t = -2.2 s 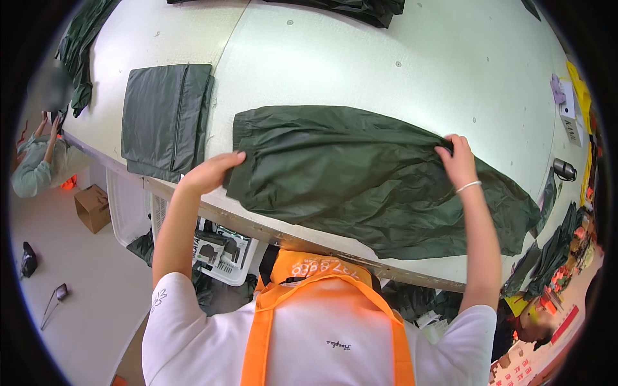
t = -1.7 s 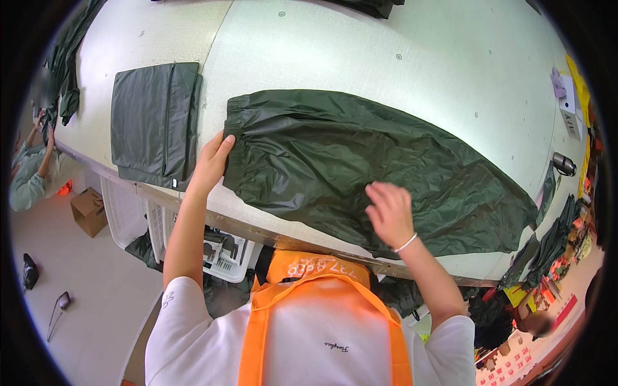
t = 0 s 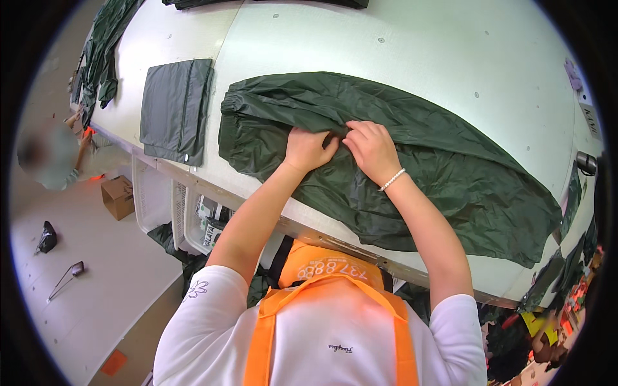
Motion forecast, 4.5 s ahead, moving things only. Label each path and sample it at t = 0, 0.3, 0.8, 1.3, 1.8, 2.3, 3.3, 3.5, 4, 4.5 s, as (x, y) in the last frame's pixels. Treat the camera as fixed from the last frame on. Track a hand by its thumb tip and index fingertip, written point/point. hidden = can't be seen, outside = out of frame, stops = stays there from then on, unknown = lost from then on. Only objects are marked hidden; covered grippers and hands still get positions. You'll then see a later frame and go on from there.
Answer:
dark green rain pants: (381, 162) (386, 164) (388, 166) (399, 169) (399, 169) (399, 169) (399, 170) (399, 153) (384, 171) (380, 166)
left hand: (336, 140)/(329, 140) (336, 137)/(329, 133) (340, 123)/(321, 91) (338, 120)/(310, 86) (324, 116)/(313, 87) (382, 201)/(389, 167) (287, 185)/(310, 154) (284, 175)/(309, 150) (286, 160)/(273, 157) (308, 154)/(286, 148)
right hand: (347, 141)/(351, 137) (347, 96)/(350, 92) (335, 89)/(337, 89) (351, 186)/(362, 189) (350, 83)/(357, 73) (517, 174)/(532, 182) (498, 279)/(503, 264) (501, 267)/(506, 252) (516, 262)/(521, 258) (379, 213)/(378, 189)

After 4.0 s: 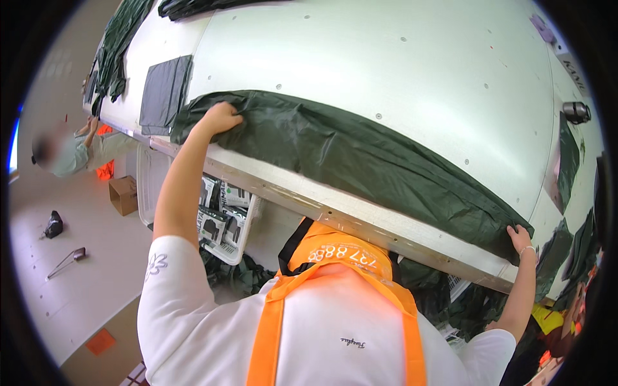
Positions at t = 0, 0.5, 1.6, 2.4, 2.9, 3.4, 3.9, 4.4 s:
dark green rain pants: (362, 154) (356, 149) (372, 168) (372, 168) (372, 168) (374, 125) (337, 122) (329, 131)
left hand: (240, 122)/(233, 122) (258, 116)/(244, 115) (202, 100)/(195, 91) (273, 131)/(271, 102) (371, 171)/(383, 141) (389, 160)/(394, 124) (192, 95)/(200, 96) (196, 94)/(198, 98)
right hand: (510, 231)/(516, 229) (313, 155)/(305, 128) (292, 147)/(291, 118) (509, 211)/(523, 199) (477, 223)/(475, 220) (572, 179)/(583, 182) (234, 139)/(220, 125) (351, 148)/(362, 136)

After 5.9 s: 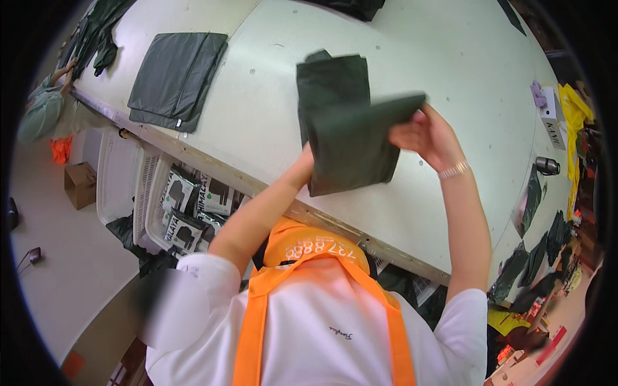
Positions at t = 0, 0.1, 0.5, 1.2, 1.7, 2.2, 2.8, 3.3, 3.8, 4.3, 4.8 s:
dark green rain pants: (348, 135) (345, 128) (344, 132) (404, 182) (405, 179) (426, 179) (311, 132) (341, 179) (335, 223) stops
folded dark green rain jacket: (350, 6) (350, 6) (350, 6) outside outside (319, 132) (237, 49) (308, 107) (309, 152) (315, 153) (335, 143)
left hand: (328, 141)/(346, 137) (307, 145)/(322, 146) (331, 162)/(322, 159) (370, 1)/outside (328, 49)/(349, 28) (300, 184)/(303, 156) (157, 63)/(181, 49) (284, 176)/(295, 167) (278, 226)/(285, 219) (324, 105)/(317, 89) (310, 185)/(315, 101)
right hand: (415, 104)/(396, 119) (394, 84)/(378, 96) (361, 104)/(380, 107) (422, 167)/(421, 168) (424, 165)/(421, 165) (447, 170)/(441, 162) (311, 101)/(315, 100) (365, 74)/(342, 80) (343, 166)/(358, 156) (367, 196)/(378, 181) (326, 164)/(324, 143)

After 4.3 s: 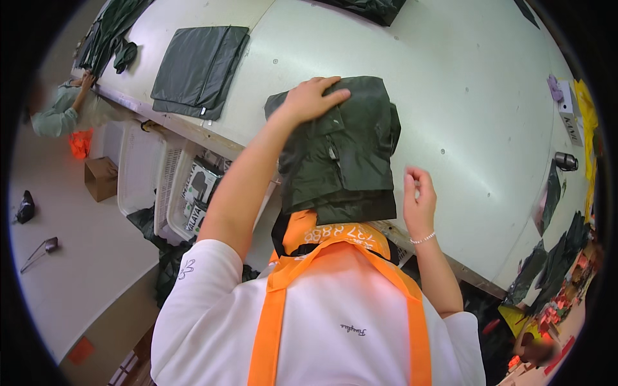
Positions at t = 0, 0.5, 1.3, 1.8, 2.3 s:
dark green rain pants: (357, 209) (357, 209) (336, 155) (337, 158) (367, 188)
folded dark green rain jacket: (338, 140) (351, 124) (303, 38) (367, 67) (326, 119)
left hand: (345, 92)/(337, 78) (334, 165)/(336, 85) (293, 8)/outside (322, 92)/(346, 61) (345, 201)/(347, 157)
right hand: (389, 182)/(400, 168) (349, 144)/(346, 125) (339, 115)/(351, 88) (344, 88)/(354, 84) (395, 87)/(391, 91)

